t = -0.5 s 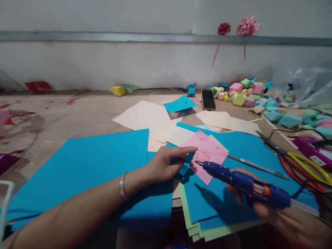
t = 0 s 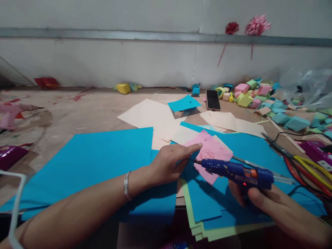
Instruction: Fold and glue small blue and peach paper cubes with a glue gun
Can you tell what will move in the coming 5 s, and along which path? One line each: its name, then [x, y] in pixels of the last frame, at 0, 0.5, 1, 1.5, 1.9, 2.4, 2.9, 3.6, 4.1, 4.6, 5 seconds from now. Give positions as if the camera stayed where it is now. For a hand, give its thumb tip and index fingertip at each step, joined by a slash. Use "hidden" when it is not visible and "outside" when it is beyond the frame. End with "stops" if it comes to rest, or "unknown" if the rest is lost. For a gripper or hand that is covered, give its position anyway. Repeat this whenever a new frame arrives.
dark blue glue gun: [240, 174] [237, 174] [238, 177] [226, 169] [214, 162] [216, 158] [218, 154] [224, 154] [274, 184] [252, 186] [240, 188]
small folded blue paper strip: [190, 160] [190, 160] [190, 160] [190, 160] [193, 167] [195, 168] [200, 169] [200, 166] [196, 158] [192, 152] [191, 154]
left hand: [186, 158]/[204, 148] [188, 158]/[206, 149] [188, 159]/[206, 149] [185, 158]/[193, 142] [194, 170]/[197, 137] [190, 169]/[196, 137] [193, 174]/[204, 148] [195, 165]/[199, 167] [192, 160]/[195, 158] [190, 155]/[187, 155] [185, 158]/[186, 158]
right hand: [244, 188]/[235, 198] [239, 191]/[232, 195] [239, 194]/[225, 184] unknown

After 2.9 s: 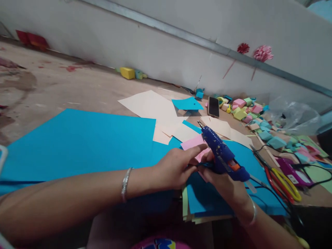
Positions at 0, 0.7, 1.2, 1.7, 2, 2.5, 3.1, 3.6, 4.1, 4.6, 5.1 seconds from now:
dark blue glue gun: [222, 154] [227, 155] [266, 184] [246, 185] [235, 186] [228, 186] [230, 185] [228, 160] [227, 159] [223, 162] [240, 161]
small folded blue paper strip: [203, 165] [204, 162] [200, 154] [199, 148] [197, 150] [198, 151] [198, 151] [200, 156] [201, 161] [201, 164] [203, 161]
left hand: [195, 169]/[210, 147] [199, 161]/[202, 163] [196, 156]/[199, 154] [197, 151]/[194, 150] [189, 153]/[192, 153] [186, 154]/[192, 156] [186, 155]/[193, 156] [196, 158]/[194, 151] [194, 163]/[198, 158] [193, 164]/[199, 159] [204, 164]/[202, 160]
right hand: [202, 163]/[206, 162] [201, 165]/[208, 161] [238, 181]/[238, 184] [225, 186]/[226, 193] [219, 186]/[226, 194] [213, 186]/[224, 196] [217, 185]/[228, 195] [198, 172]/[208, 158] [205, 164]/[209, 165] [203, 169]/[209, 157] [213, 163]/[215, 162]

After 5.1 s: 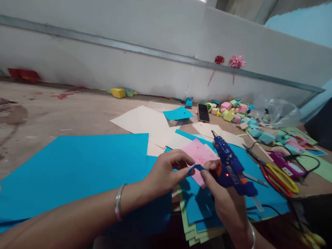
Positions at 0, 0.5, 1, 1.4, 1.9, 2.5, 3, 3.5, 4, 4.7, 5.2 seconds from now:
dark blue glue gun: [229, 163] [219, 166] [227, 162] [222, 162] [231, 183] [231, 191] [240, 173] [224, 166] [229, 167] [226, 165] [220, 168]
small folded blue paper strip: [196, 169] [191, 164] [194, 169] [197, 165] [192, 156] [195, 160] [198, 165] [199, 170] [198, 171] [193, 176] [198, 179]
left hand: [197, 172]/[194, 168] [197, 170]/[193, 171] [189, 169]/[190, 171] [191, 172]/[193, 169] [187, 164]/[190, 164] [189, 168]/[192, 171] [193, 172]/[194, 172] [195, 176]/[192, 173] [191, 176]/[190, 174] [198, 177]/[196, 172] [196, 184]/[198, 185]
right hand: [205, 169]/[207, 168] [197, 173]/[203, 172] [207, 170]/[208, 165] [200, 173]/[206, 166] [212, 186]/[219, 187] [214, 189]/[224, 202] [215, 178]/[220, 177] [198, 173]/[203, 166] [208, 171]/[208, 168] [211, 171]/[210, 167] [205, 175]/[207, 172]

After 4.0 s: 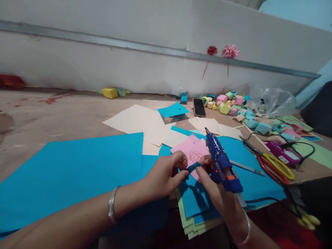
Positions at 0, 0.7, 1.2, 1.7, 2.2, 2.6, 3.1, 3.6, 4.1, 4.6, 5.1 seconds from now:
dark blue glue gun: [222, 162] [220, 160] [213, 163] [204, 165] [215, 161] [274, 142] [257, 131] [241, 127] [241, 130] stops
small folded blue paper strip: [192, 167] [188, 172] [193, 176] [189, 175] [192, 170] [188, 161] [182, 158] [182, 159] [180, 158] [180, 154] [179, 152]
left hand: [186, 173]/[185, 171] [192, 174]/[191, 169] [192, 180]/[194, 181] [190, 176]/[190, 182] [192, 172]/[191, 174] [193, 163]/[186, 168] [188, 156]/[182, 157] [187, 158]/[180, 157] [178, 159]/[180, 160] [181, 154]/[181, 151] [184, 151]/[180, 152]
right hand: [202, 167]/[203, 163] [206, 167]/[205, 162] [199, 171]/[202, 168] [193, 174]/[196, 172] [201, 171]/[203, 167] [261, 149]/[264, 146] [253, 136]/[254, 132] [234, 127]/[233, 126] [185, 159]/[184, 159] [189, 157]/[184, 159] [219, 142]/[214, 142]

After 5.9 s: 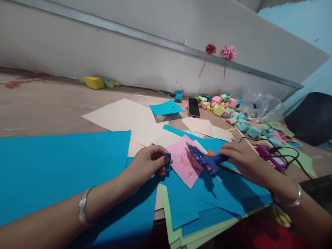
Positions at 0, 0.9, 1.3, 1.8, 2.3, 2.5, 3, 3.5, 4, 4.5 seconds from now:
dark blue glue gun: [206, 160] [237, 124] [229, 130] stops
glue-stained pink paper square: [186, 160] [226, 119] [220, 125] stops
small folded blue paper strip: [168, 162] [168, 160] [168, 163] [169, 163] [171, 164] [171, 163] [172, 162] [171, 163] [173, 169] [176, 178]
left hand: [175, 157]/[170, 159] [177, 155]/[170, 158] [173, 158]/[170, 160] [164, 162]/[171, 161] [167, 162]/[174, 162] [167, 162]/[174, 160] [170, 167]/[176, 160] [169, 166]/[173, 161] [172, 171]/[172, 174] [175, 181]/[174, 182]
right hand: [231, 156]/[219, 153] [250, 127]/[245, 126] [230, 128]/[225, 127] [174, 167]/[172, 168] [174, 163]/[175, 167] [174, 163]/[174, 165] [176, 161]/[177, 162] [175, 162]/[175, 165] [176, 169]/[176, 174] [179, 175]/[183, 183]

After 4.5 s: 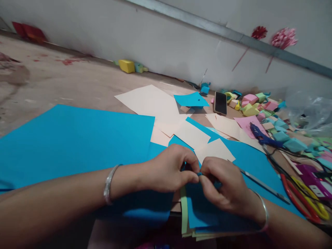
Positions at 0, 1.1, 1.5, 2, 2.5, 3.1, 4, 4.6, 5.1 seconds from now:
small folded blue paper strip: [200, 174] [200, 153] [198, 158] [199, 161] [198, 157] [196, 163] [199, 158] stops
left hand: [199, 177]/[198, 179] [201, 162]/[197, 157] [204, 167]/[198, 164] [203, 167]/[200, 163] [202, 165]/[198, 161] [193, 164]/[196, 165] [204, 167]/[200, 153] [203, 165]/[198, 156] [201, 160]/[198, 161]
right hand: [203, 172]/[208, 182] [202, 157]/[201, 159] [201, 156]/[200, 156] [207, 161]/[202, 161] [206, 161]/[199, 161] [200, 163]/[202, 165] [204, 154]/[206, 168] [206, 155]/[200, 154] [200, 161]/[199, 160]

